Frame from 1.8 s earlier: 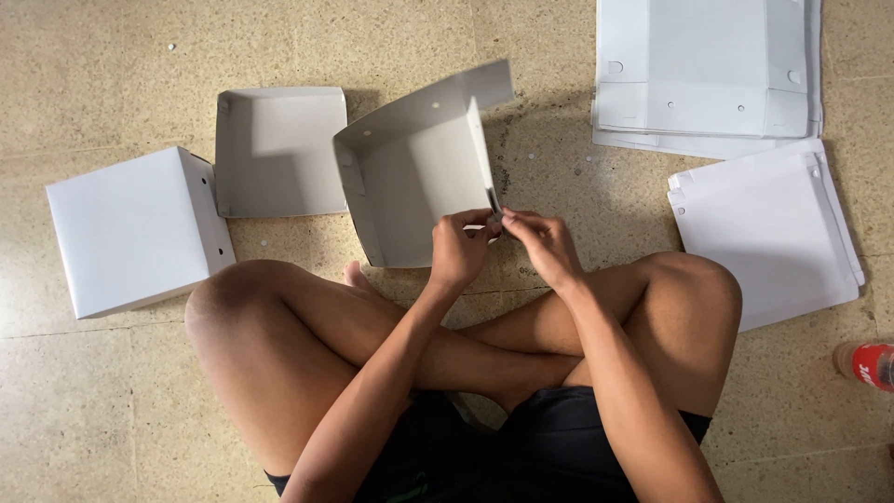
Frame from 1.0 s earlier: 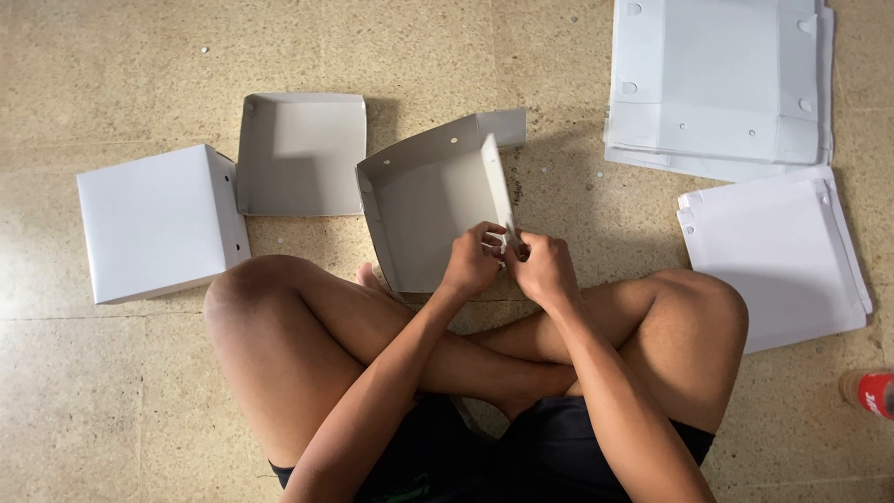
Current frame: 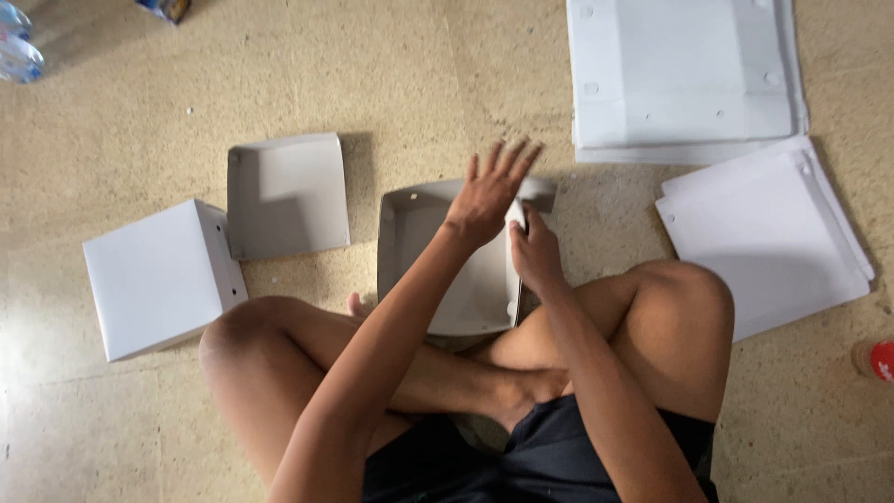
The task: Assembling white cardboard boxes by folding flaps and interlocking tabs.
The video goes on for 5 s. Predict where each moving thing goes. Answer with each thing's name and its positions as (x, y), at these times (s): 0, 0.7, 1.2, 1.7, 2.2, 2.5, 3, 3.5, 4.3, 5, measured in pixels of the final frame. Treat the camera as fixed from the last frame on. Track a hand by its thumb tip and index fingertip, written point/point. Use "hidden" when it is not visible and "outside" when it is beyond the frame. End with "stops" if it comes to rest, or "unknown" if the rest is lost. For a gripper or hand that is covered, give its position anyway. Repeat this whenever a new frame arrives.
left hand: (490, 211)/(534, 150) (489, 179)/(497, 176) (514, 222)/(515, 219) (495, 240)/(496, 225) (504, 240)/(503, 219) (497, 231)/(504, 219) (500, 231)/(505, 224) (510, 231)/(509, 221) (513, 230)/(505, 216) (498, 220)/(503, 221)
right hand: (519, 222)/(522, 209) (524, 224)/(519, 236) (519, 219)/(516, 227) (518, 225)/(514, 232) (516, 227)/(517, 232) (513, 228)/(515, 234) (518, 230)/(519, 230) (515, 226)/(520, 222) (516, 221)/(513, 220) (501, 238)/(506, 206)

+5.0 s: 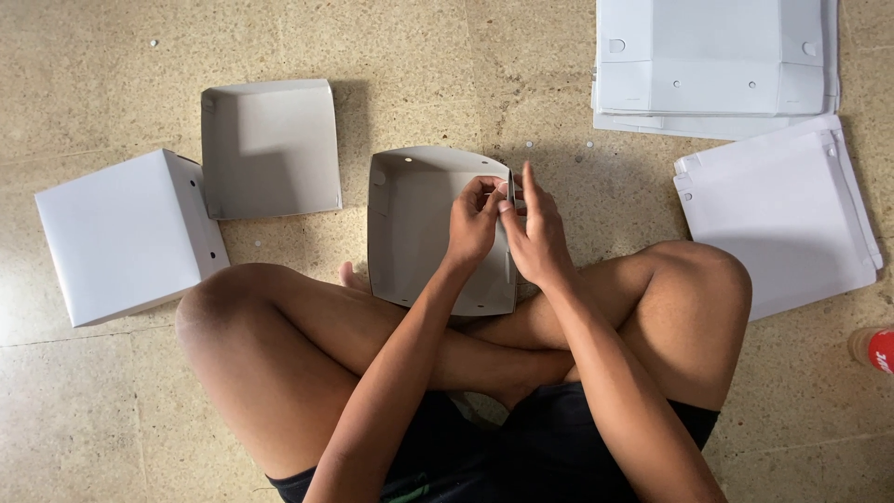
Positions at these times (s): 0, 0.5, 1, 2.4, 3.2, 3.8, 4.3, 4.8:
white cardboard box base: (439, 231) (447, 232) (462, 230) (467, 190) (457, 173) (453, 187) (453, 227) (453, 174)
white cardboard box lid: (271, 149) (271, 149) (271, 149) (271, 149) (271, 149) (242, 94) (431, 122) (452, 68)
left hand: (504, 186)/(508, 187) (513, 200)/(522, 183) (426, 184)/(398, 124) (417, 266)/(395, 224) (411, 263)/(377, 197) (261, 154)/(267, 144) (317, 161)/(320, 157) (439, 260)/(375, 184)
right hand: (506, 207)/(514, 172) (523, 200)/(527, 177) (545, 203)/(540, 184) (527, 270)/(543, 236) (512, 249)/(539, 192) (508, 253)/(537, 182) (496, 176)/(518, 115) (527, 85)/(502, 61)

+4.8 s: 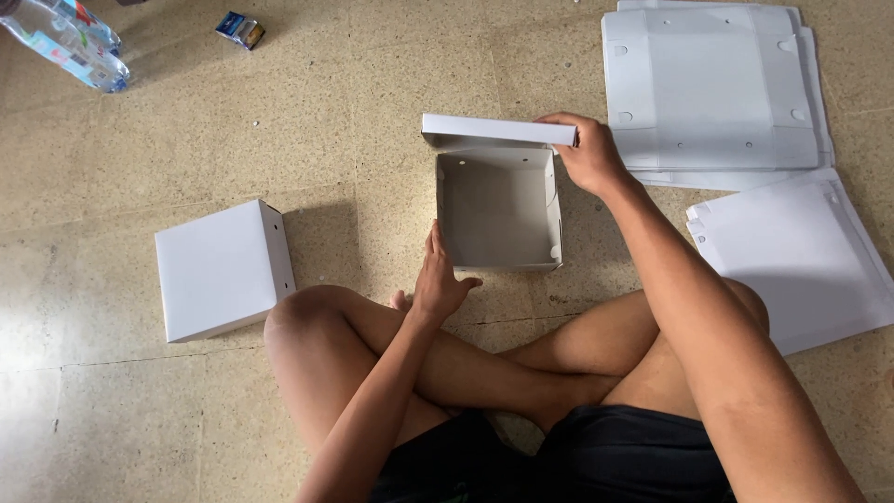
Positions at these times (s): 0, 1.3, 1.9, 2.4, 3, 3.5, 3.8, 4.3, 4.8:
white cardboard box base: (499, 208) (494, 268) (499, 247) (497, 245) (452, 245) (460, 238) (463, 238) (455, 240) (476, 238)
white cardboard box lid: (499, 133) (511, 202) (500, 182) (494, 176) (490, 178) (492, 170) (494, 171) (492, 174) (501, 177)
left hand: (484, 282)/(435, 217) (461, 254)/(438, 206) (450, 243)/(445, 202) (458, 238)/(455, 208) (531, 245)/(561, 200) (534, 225)/(555, 202) (533, 228)/(552, 207) (516, 233)/(546, 212) (527, 258)/(559, 206)
right hand: (557, 142)/(537, 125) (544, 286)/(536, 232) (551, 260)/(550, 211) (545, 245)/(550, 200) (541, 251)/(546, 211) (552, 239)/(553, 225) (554, 236)/(550, 230) (552, 233)/(552, 233) (550, 242)/(563, 180)

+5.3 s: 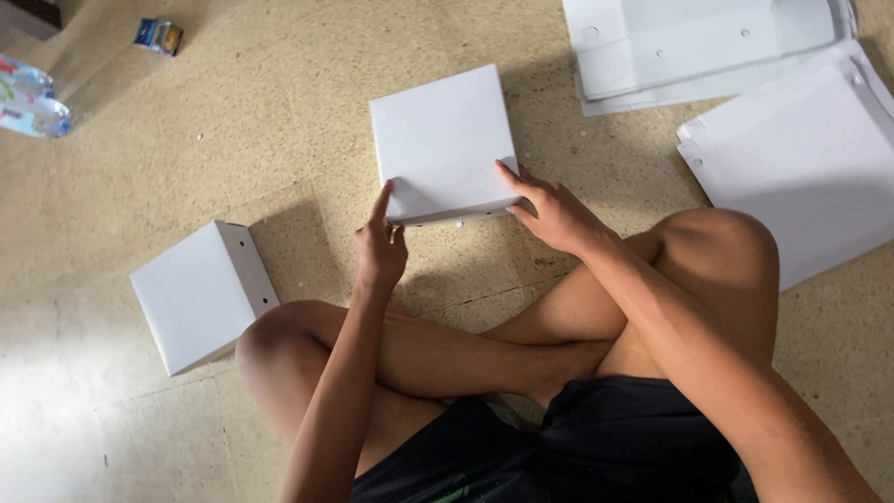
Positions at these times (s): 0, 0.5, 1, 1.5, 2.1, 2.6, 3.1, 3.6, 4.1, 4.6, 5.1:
left hand: (401, 231)/(389, 183) (411, 227)/(385, 182) (414, 230)/(403, 211) (411, 218)/(401, 218) (412, 219)/(395, 191) (408, 220)/(404, 214) (407, 211)/(406, 222) (404, 206)/(411, 223) (403, 212)/(413, 221) (401, 206)/(410, 213) (403, 203)/(408, 211)
right hand: (514, 208)/(494, 160) (511, 215)/(511, 157) (520, 212)/(521, 152) (515, 212)/(509, 157) (520, 208)/(512, 156) (522, 206)/(537, 189) (522, 195)/(535, 187) (521, 177)/(528, 186) (525, 177)/(527, 188) (527, 177)/(533, 186) (527, 168)/(533, 184)

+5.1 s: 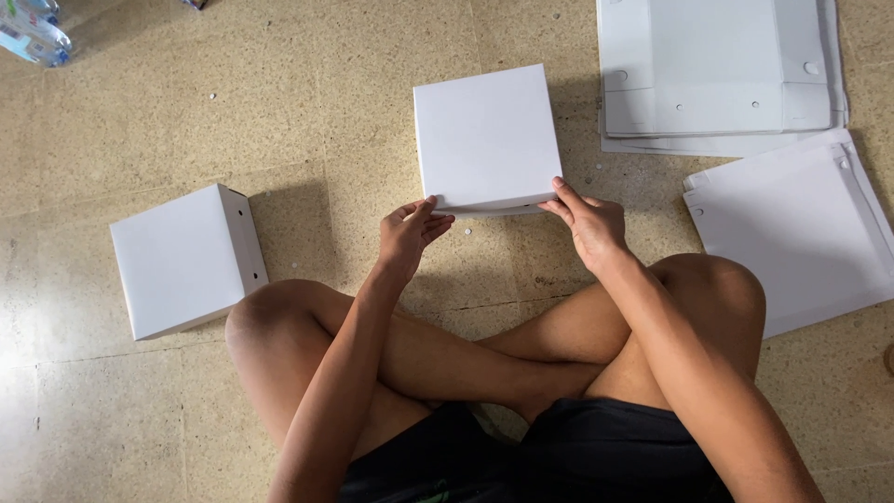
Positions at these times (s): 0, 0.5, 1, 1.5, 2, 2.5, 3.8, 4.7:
white cardboard box base: (492, 212) (496, 214) (497, 209) (502, 252) (506, 293) (495, 317) (431, 175) (427, 181)
white cardboard box lid: (486, 138) (490, 141) (493, 137) (489, 213) (489, 239) (487, 245) (410, 206) (399, 198)
left hand: (429, 197)/(428, 206) (431, 199)/(432, 208) (441, 199)/(419, 187) (431, 187)/(409, 180) (435, 196)/(424, 195) (440, 193)/(434, 187) (448, 228)/(450, 179) (452, 231)/(470, 186)
right hand: (560, 182)/(559, 199) (562, 184)/(565, 200) (555, 185)/(575, 173) (542, 184)/(562, 200) (534, 178)/(527, 181) (530, 175)/(524, 172) (461, 235)/(491, 181) (474, 202)/(474, 160)

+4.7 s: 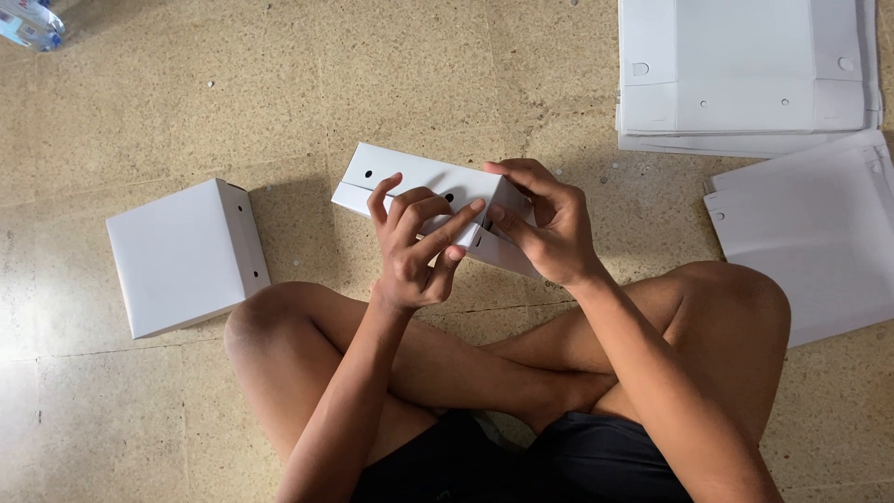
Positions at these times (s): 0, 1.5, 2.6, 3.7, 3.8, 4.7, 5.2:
white cardboard box base: (436, 193) (449, 202) (485, 244) (502, 226) (463, 228) (193, 325) hidden
white cardboard box lid: (405, 212) (435, 264) hidden (484, 156) (438, 155) (149, 261) hidden
left hand: (465, 253)/(485, 201) (410, 256)/(428, 241) (353, 160)/(413, 138) (437, 180)/(421, 192) (393, 178)/(389, 191) (121, 305)/(84, 302) (516, 214)/(528, 176)
right hand: (488, 214)/(488, 167) (463, 231)/(456, 214) (577, 221)/(576, 147) (542, 186)/(549, 166) (492, 186)/(505, 143) (196, 298)/(234, 255) (541, 178)/(564, 153)

